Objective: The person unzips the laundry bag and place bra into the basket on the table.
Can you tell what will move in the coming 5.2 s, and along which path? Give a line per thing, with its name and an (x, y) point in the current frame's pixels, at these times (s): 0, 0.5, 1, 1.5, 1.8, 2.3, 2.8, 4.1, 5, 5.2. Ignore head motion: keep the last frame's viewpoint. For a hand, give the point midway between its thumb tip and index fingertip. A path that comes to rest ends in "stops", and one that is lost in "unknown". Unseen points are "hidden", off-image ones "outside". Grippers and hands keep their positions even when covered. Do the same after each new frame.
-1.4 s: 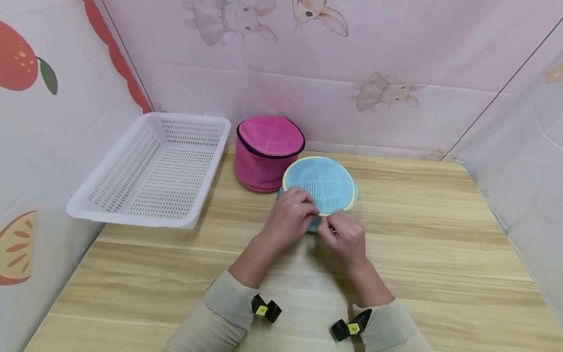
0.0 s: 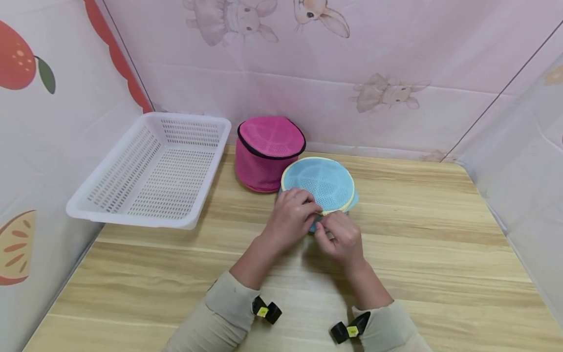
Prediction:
right hand: (316, 226) (314, 225) (319, 226) (322, 224) (327, 226) (329, 226) (319, 228) (327, 225) (328, 216) (326, 216)

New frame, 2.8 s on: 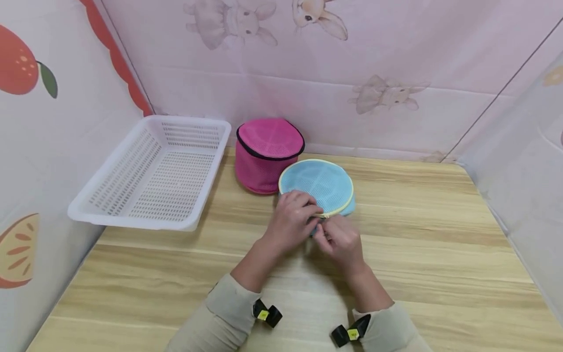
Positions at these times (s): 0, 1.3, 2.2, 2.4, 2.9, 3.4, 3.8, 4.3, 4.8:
right hand: (319, 229) (327, 226) (328, 217) (326, 217) (326, 223) (328, 225) stops

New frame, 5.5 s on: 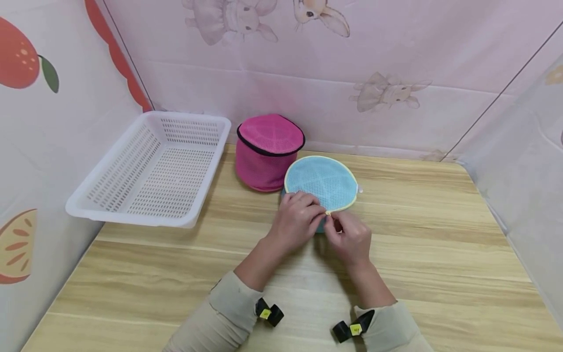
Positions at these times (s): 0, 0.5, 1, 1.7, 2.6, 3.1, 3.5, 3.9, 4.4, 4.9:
right hand: (327, 218) (330, 221) (333, 220) (331, 221) (331, 221) (330, 221) (327, 220) (331, 221) (336, 218) (338, 216)

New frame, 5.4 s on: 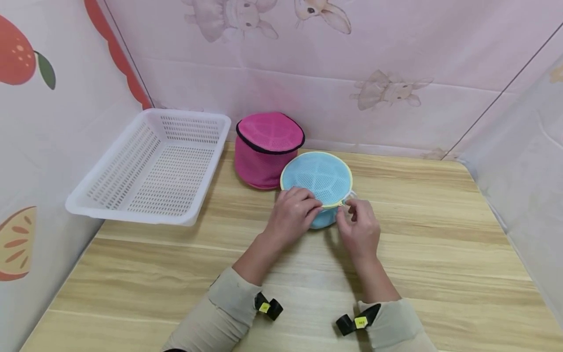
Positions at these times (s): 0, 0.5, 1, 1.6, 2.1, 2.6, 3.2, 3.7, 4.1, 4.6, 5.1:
light blue mesh laundry bag: (317, 186) (317, 186) (320, 189) (322, 190) (321, 192) (325, 194) (326, 194) (326, 192) (329, 189) stops
left hand: (318, 207) (320, 208) (290, 190) (293, 190) (293, 187) (301, 204) (309, 210) (311, 210) (312, 209) (315, 206) (314, 204)
right hand: (340, 205) (333, 204) (336, 203) (338, 203) (345, 200) (360, 201) (360, 199) (356, 196) stops

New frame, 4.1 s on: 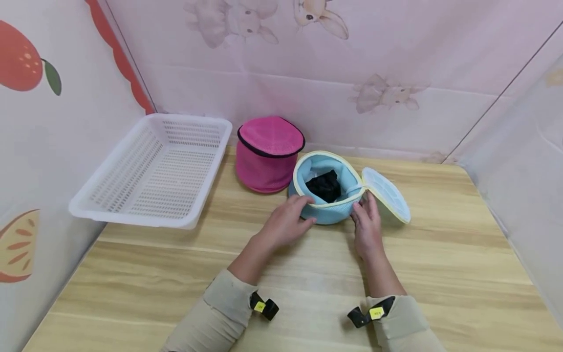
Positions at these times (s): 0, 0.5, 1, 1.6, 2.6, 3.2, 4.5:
left hand: (311, 211) (314, 208) (314, 206) (304, 199) (251, 174) (249, 160) (306, 197)
right hand: (356, 194) (358, 195) (357, 195) (359, 200) (362, 184) (362, 176) (318, 190)

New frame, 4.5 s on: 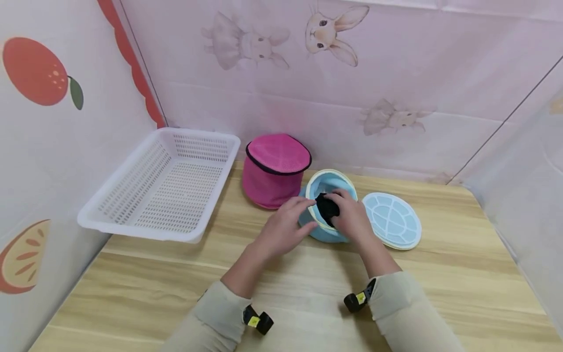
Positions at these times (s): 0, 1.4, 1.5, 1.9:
black bra: (327, 207) (333, 212) (334, 212) (338, 203)
left hand: (313, 213) (335, 212) (333, 214) (336, 202)
right hand: (324, 206) (341, 219) (341, 219) (348, 215)

